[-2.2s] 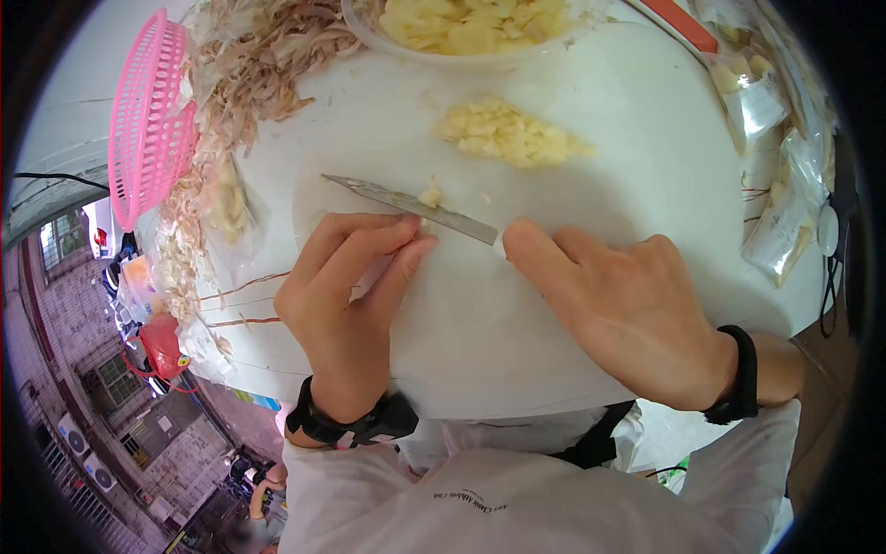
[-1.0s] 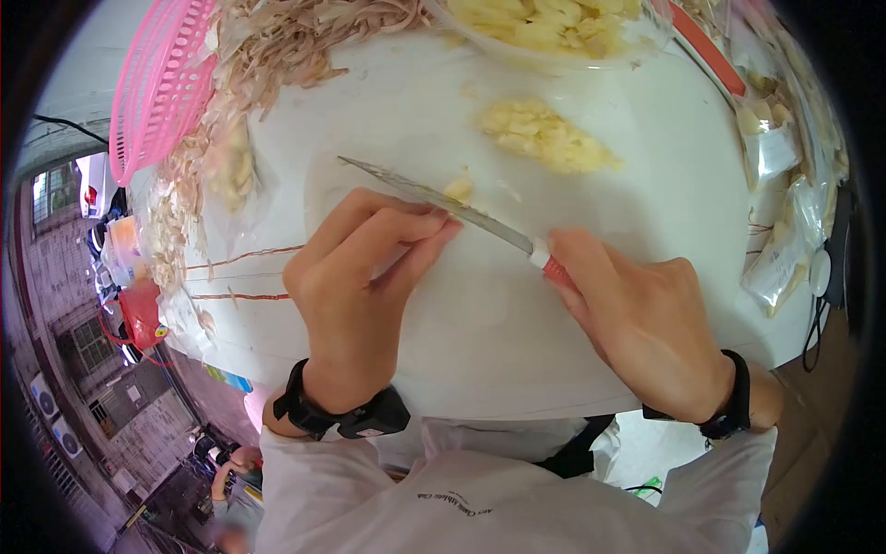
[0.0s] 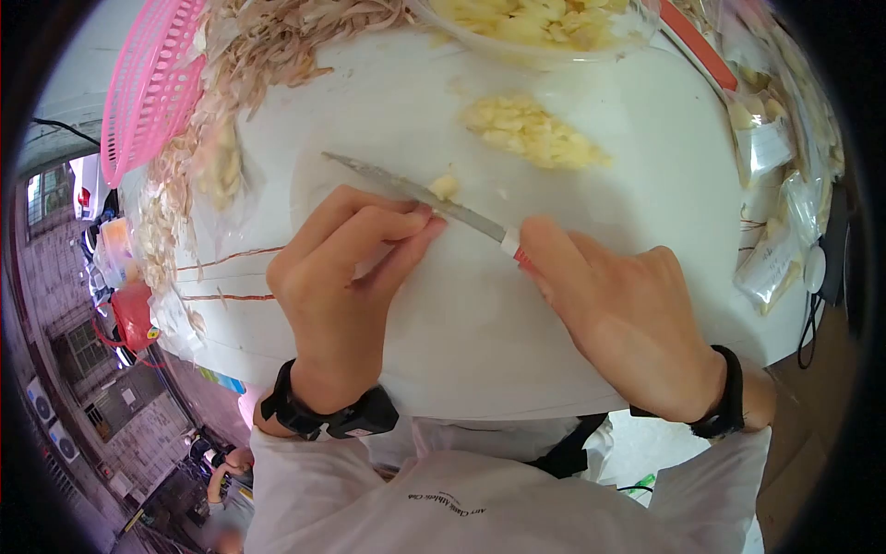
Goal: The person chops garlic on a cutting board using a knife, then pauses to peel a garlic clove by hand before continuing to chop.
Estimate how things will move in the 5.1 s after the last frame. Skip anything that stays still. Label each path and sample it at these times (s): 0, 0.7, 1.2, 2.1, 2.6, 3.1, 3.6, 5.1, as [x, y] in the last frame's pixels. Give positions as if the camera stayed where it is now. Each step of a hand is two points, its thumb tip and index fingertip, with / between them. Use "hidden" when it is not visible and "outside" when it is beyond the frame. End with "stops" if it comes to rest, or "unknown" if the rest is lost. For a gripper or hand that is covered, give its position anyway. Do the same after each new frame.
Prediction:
red-handled kitchen knife: [473, 219] [464, 220] [478, 232] [484, 230] [477, 221] [483, 229] stops
left hand: [423, 227]/[409, 222] [420, 228]/[406, 223] [420, 229]/[399, 227] [419, 235]/[406, 232] [427, 236]/[411, 229] [416, 235]/[404, 228] [422, 236]/[402, 235] [416, 239]/[402, 238]
right hand: [558, 281]/[546, 257] [553, 277]/[532, 260] [550, 288]/[543, 263] [541, 278]/[546, 256] [534, 271]/[544, 257] [539, 281]/[552, 259] [550, 292]/[561, 271] [538, 293]/[551, 268]

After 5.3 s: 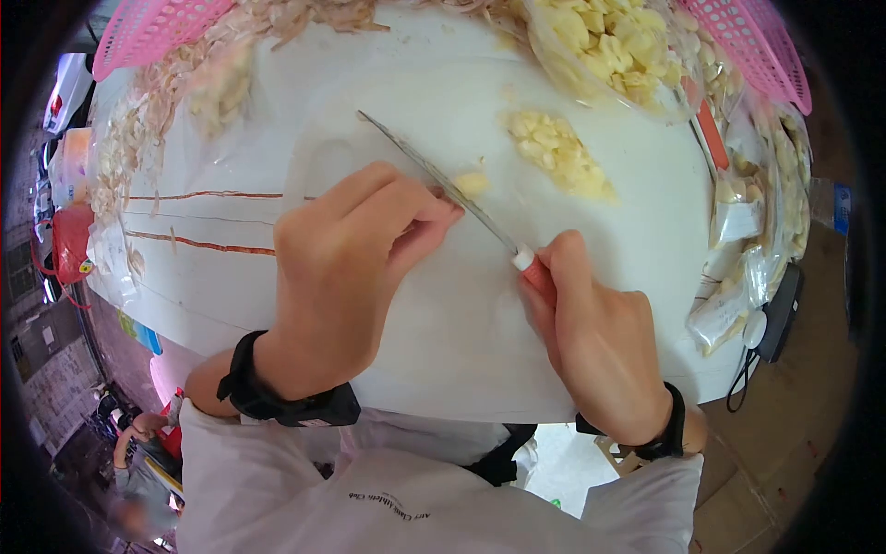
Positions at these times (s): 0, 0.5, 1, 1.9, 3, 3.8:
right hand: [525, 290]/[548, 275] [529, 294]/[557, 270] [528, 297]/[554, 276] [528, 301]/[556, 282] [534, 281]/[564, 278] [532, 289]/[568, 284]

